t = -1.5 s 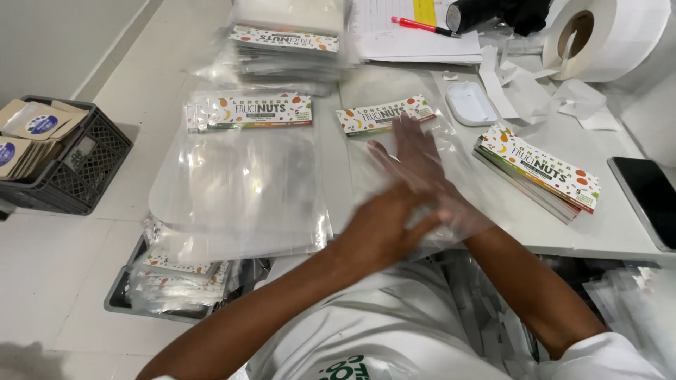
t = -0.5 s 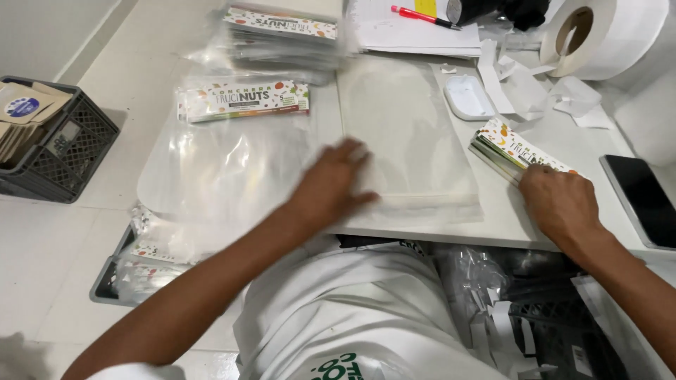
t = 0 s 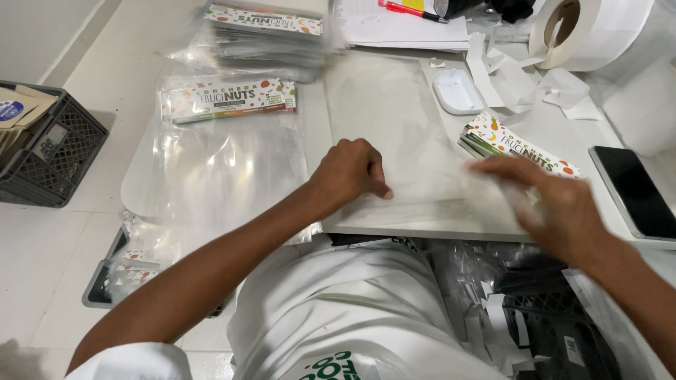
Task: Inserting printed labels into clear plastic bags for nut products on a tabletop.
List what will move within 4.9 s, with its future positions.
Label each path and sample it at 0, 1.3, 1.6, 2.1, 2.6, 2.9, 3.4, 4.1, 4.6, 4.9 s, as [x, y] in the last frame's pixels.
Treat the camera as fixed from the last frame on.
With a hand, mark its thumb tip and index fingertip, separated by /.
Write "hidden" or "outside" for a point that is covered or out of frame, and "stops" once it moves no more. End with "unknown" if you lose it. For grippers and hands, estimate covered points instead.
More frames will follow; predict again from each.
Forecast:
clear plastic bag: [391, 137] [400, 139] [402, 143] [362, 153] [244, 163] [238, 164] stops
printed FruciNuts label: [502, 195] [374, 110] [382, 95] [348, 88] [224, 97] stops
printed FruciNuts label: [525, 150] [525, 150] [525, 150] [525, 150] [503, 139] [506, 142] [522, 153] [422, 174] [379, 104] [376, 102]
left hand: [387, 200]/[373, 189] [428, 201]/[453, 183] [425, 208]/[454, 189] [373, 153]/[321, 116] [229, 177]/[172, 99] [388, 219]/[378, 211] [387, 203]/[370, 194] [400, 180]/[409, 174] [420, 210]/[445, 179] [421, 214]/[441, 183]
right hand: [502, 185]/[479, 168] [391, 119]/[386, 100] [387, 115]/[394, 92] [342, 138]/[363, 101] [507, 169]/[534, 161] [530, 175]/[535, 184] [523, 160]/[522, 153] [435, 200]/[411, 192] [381, 119]/[388, 109] [366, 129]/[385, 106]

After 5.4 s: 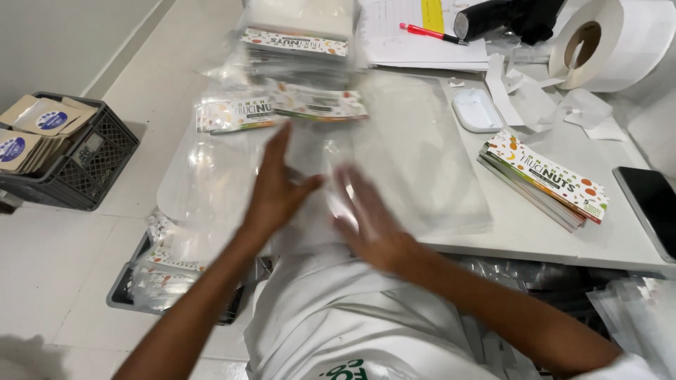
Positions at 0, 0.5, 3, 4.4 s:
clear plastic bag: [317, 169] [261, 175] [265, 173] hidden
printed FruciNuts label: [317, 102] [249, 109] [260, 110] hidden
clear plastic bag: [425, 150] [425, 150] [420, 155] [220, 183]
printed FruciNuts label: [549, 173] [522, 157] [401, 107] [252, 107]
printed FruciNuts label: hidden hidden [549, 172] [532, 155]
left hand: [321, 177]/[287, 122] [331, 186]/[318, 147] [440, 205]/[454, 193] [381, 229]/[387, 233]
right hand: [335, 219]/[337, 176] [537, 187]/[551, 193] [403, 122]/[413, 124] [542, 184]/[550, 183]

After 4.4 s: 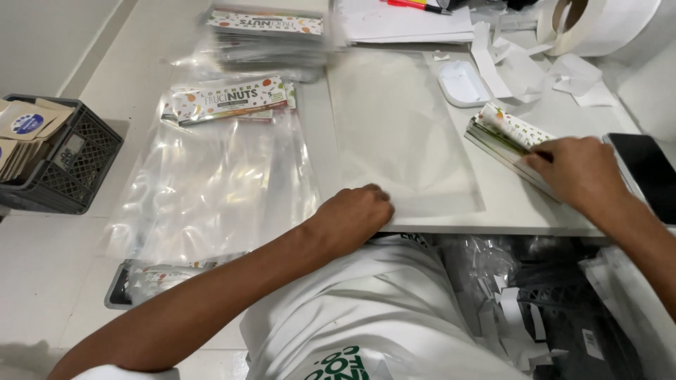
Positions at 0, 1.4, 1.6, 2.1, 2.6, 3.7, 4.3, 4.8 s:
clear plastic bag: [401, 135] [392, 137] [390, 136] [298, 158] [239, 167] [222, 170] stops
printed FruciNuts label: [518, 129] [372, 95] [371, 93] [288, 78] [225, 97] stops
clear plastic bag: hidden hidden hidden [396, 133] [396, 133] [383, 134] [395, 142] [372, 151]
printed FruciNuts label: hidden [525, 144] [525, 144] [525, 144] [508, 129] [424, 180] [378, 98] [351, 86]
left hand: [366, 216]/[372, 220] [428, 190]/[437, 180] [441, 201]/[439, 167] [303, 166]/[266, 106] [244, 167]/[208, 111] [415, 187]/[427, 169] [431, 199]/[453, 173] [360, 156]/[325, 125]
right hand: [529, 158]/[538, 156] [382, 116]/[383, 91] [374, 116]/[387, 100] [326, 192]/[326, 149] [530, 154]/[541, 166] [439, 187]/[422, 180] [367, 115]/[375, 98] [350, 133]/[364, 103]

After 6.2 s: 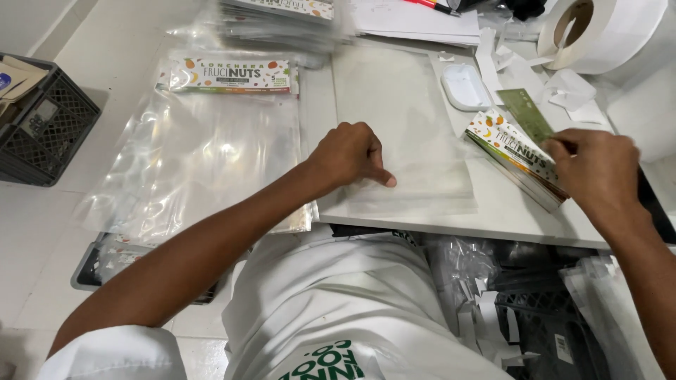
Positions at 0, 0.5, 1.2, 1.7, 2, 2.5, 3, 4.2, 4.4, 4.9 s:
clear plastic bag: [399, 127] [391, 123] [399, 129] [376, 139] [245, 135] [232, 145] stops
printed FruciNuts label: [528, 118] [421, 172] [383, 82] [353, 69] [247, 42] [227, 67] stops
printed FruciNuts label: [512, 142] [512, 142] [512, 142] [512, 142] [512, 142] [507, 130] [504, 140] [405, 131] [388, 98] [390, 80]
left hand: [391, 187]/[372, 177] [401, 172]/[411, 159] [425, 186]/[452, 166] [368, 153]/[334, 113] [232, 151]/[210, 80] [367, 190]/[363, 153] [374, 175]/[383, 176] [413, 166]/[427, 153] [426, 175]/[444, 156] [437, 196]/[446, 161]
right hand: [546, 141]/[549, 139] [452, 193]/[420, 177] [376, 107]/[388, 89] [339, 129]/[360, 86] [358, 219]/[346, 208] [534, 169]/[531, 169] [522, 166]/[507, 147] [406, 156]/[402, 148] [383, 126]/[383, 114] [366, 111]/[387, 90]

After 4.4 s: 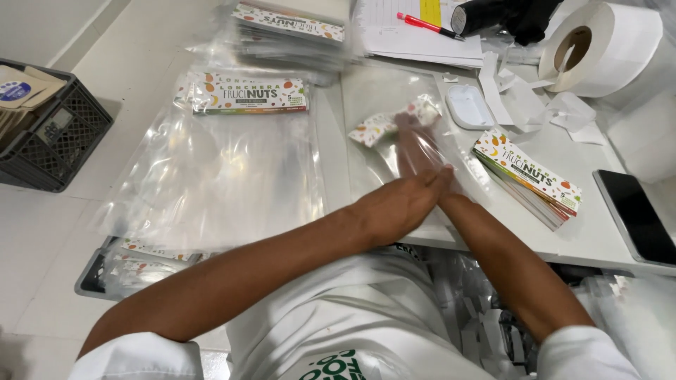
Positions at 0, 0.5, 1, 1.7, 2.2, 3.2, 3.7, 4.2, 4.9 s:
clear plastic bag: [407, 142] [412, 149] [298, 153] [246, 160] [246, 160] [246, 160] [246, 160] hidden hidden
printed FruciNuts label: [395, 120] [396, 103] [308, 78] [248, 89] [248, 89] [248, 89] [248, 89] hidden hidden
clear plastic bag: hidden hidden [420, 149] [412, 147] [404, 146] [407, 149] [320, 152] [250, 163] [238, 161]
printed FruciNuts label: [530, 169] [530, 169] [530, 169] [508, 157] [443, 238] [386, 103] [326, 67] [245, 94] [243, 90]
clear plastic bag: hidden hidden hidden hidden hidden hidden [417, 148] [417, 148] [403, 145]
printed FruciNuts label: hidden hidden hidden hidden [536, 170] [536, 170] [536, 170] [508, 155] [464, 251]
left hand: [431, 195]/[449, 177] [441, 215]/[450, 182] [301, 161]/[273, 99] [379, 209]/[374, 203] [400, 199]/[385, 191] [433, 216]/[449, 188] [319, 158]/[289, 100] [288, 176]/[274, 128] [399, 201]/[384, 191]
right hand: [389, 146]/[390, 135] [372, 131]/[393, 112] [347, 223]/[342, 192] [517, 183]/[523, 183] [438, 249]/[420, 222] [367, 141]/[386, 116] [327, 192]/[337, 148] [529, 189]/[535, 194] [459, 253]/[446, 225]

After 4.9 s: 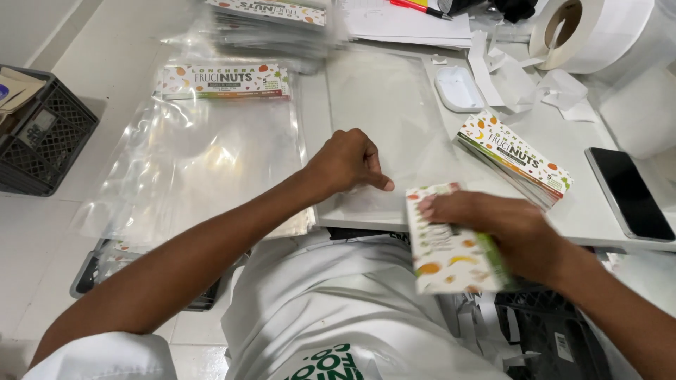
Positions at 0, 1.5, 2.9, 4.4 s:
clear plastic bag: [389, 132] [286, 148] [227, 162] [227, 162]
printed FruciNuts label: [452, 239] [278, 62] [216, 87] [216, 87]
clear plastic bag: hidden [406, 134] [385, 131] [252, 150]
printed FruciNuts label: [515, 151] [515, 151] [420, 206] [246, 65]
left hand: [389, 190]/[373, 180] [295, 145]/[257, 85] [397, 194]/[391, 183] [263, 156]/[221, 92]
right hand: [450, 240]/[436, 213] [336, 188]/[336, 153] [435, 216]/[413, 197] [355, 222]/[334, 200]

